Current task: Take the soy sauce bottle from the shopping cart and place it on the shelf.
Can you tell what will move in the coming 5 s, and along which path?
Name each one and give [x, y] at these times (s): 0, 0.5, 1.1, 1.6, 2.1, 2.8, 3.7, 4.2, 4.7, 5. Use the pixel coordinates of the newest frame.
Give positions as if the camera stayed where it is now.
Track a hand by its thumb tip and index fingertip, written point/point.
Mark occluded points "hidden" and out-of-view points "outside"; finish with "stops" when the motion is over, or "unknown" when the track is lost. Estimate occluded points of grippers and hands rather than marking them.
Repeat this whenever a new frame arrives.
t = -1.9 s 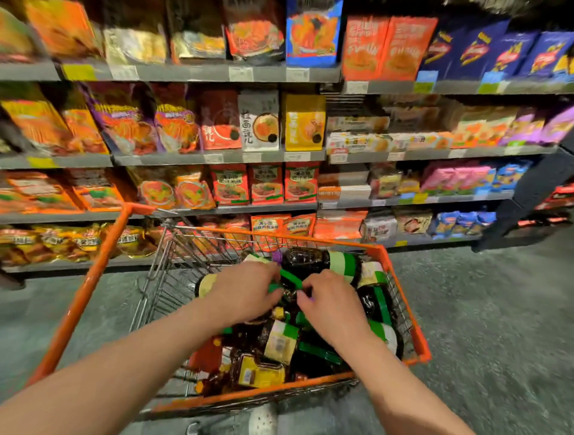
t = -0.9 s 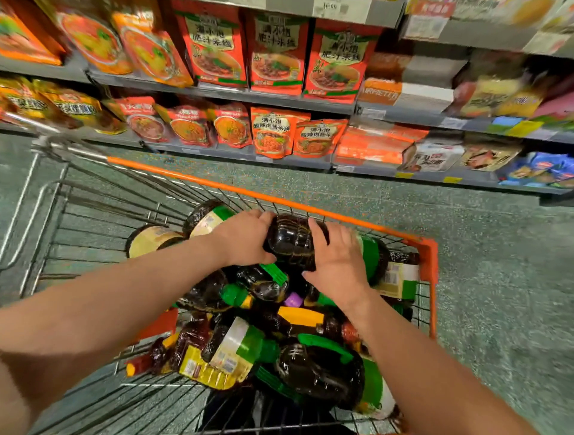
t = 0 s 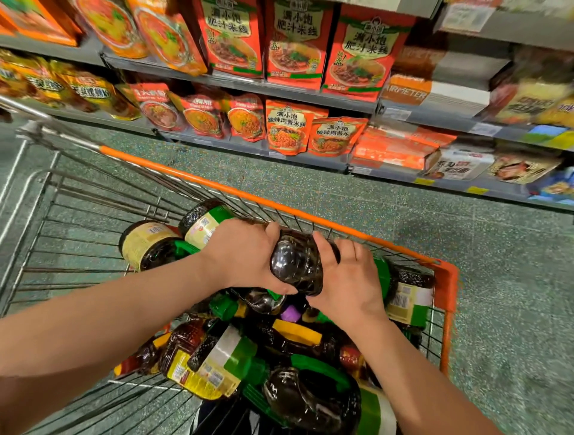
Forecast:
large soy sauce bottle with purple cap: [309, 266] [321, 308] outside hidden hidden hidden hidden hidden hidden hidden
left hand: [298, 292]/[266, 239] [342, 259]/[297, 250] unknown
right hand: [308, 299]/[323, 236] [307, 356]/[355, 265] outside/[274, 376] unknown

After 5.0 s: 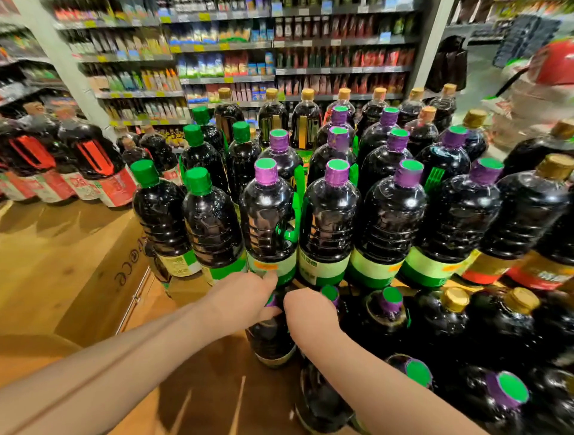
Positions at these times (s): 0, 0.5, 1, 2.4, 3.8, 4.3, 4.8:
large soy sauce bottle with purple cap: [271, 334] [272, 334] [285, 316] hidden hidden hidden hidden
left hand: [280, 303]/[273, 270] [283, 293]/[276, 265] [236, 346]/[236, 339] unknown
right hand: [303, 310]/[297, 310] [289, 321]/[284, 308] [225, 410]/[226, 408] unknown

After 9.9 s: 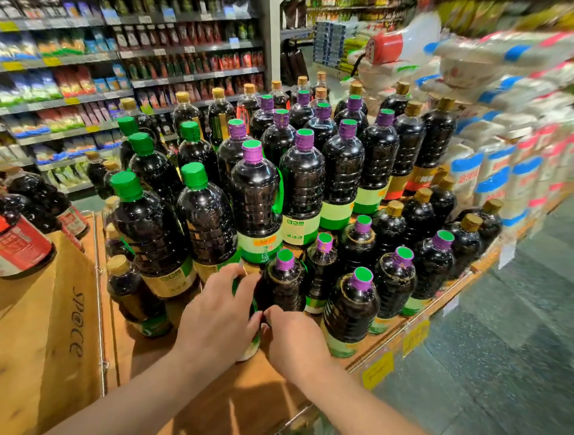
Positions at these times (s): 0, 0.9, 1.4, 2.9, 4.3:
soy sauce bottle with green cap and yellow label: [246, 325] [237, 311] stops
right hand: [266, 318]/[268, 310] outside unknown

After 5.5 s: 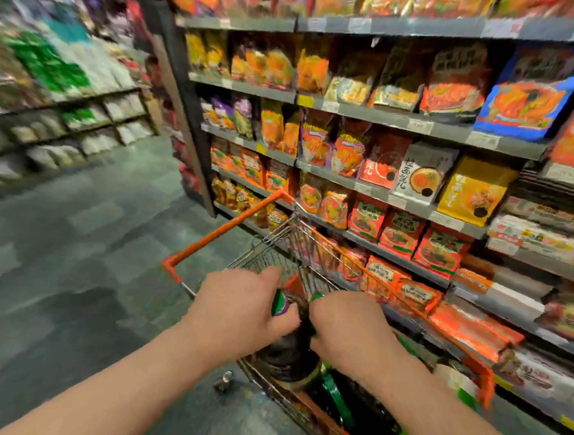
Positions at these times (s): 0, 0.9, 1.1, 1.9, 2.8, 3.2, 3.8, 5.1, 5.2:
soy sauce bottle with purple cap and green handle: [287, 345] outside hidden outside outside outside outside stops

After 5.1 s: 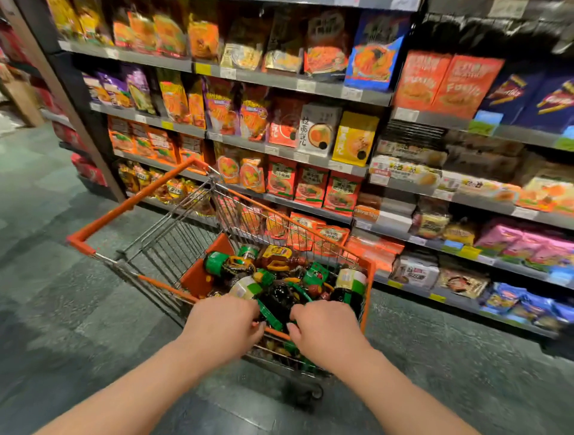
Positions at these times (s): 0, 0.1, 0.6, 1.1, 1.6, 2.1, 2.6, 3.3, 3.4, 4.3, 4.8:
soy sauce bottle with green cap and green-white label: [285, 303] [285, 303] [285, 303] [285, 303] [284, 298] [315, 298] [281, 272] outside hidden hidden hidden
left hand: [268, 315]/[252, 309] [277, 304]/[261, 300] [271, 273]/[261, 270] [277, 275]/[265, 277] [278, 282]/[266, 282] [315, 276]/[302, 268] [286, 243]/[255, 240] unknown
right hand: [287, 316]/[297, 318] [307, 307]/[315, 310] [305, 282]/[310, 291] [300, 286]/[294, 284] [301, 280]/[298, 281] [326, 283]/[324, 281] [291, 251]/[292, 248] outside unknown

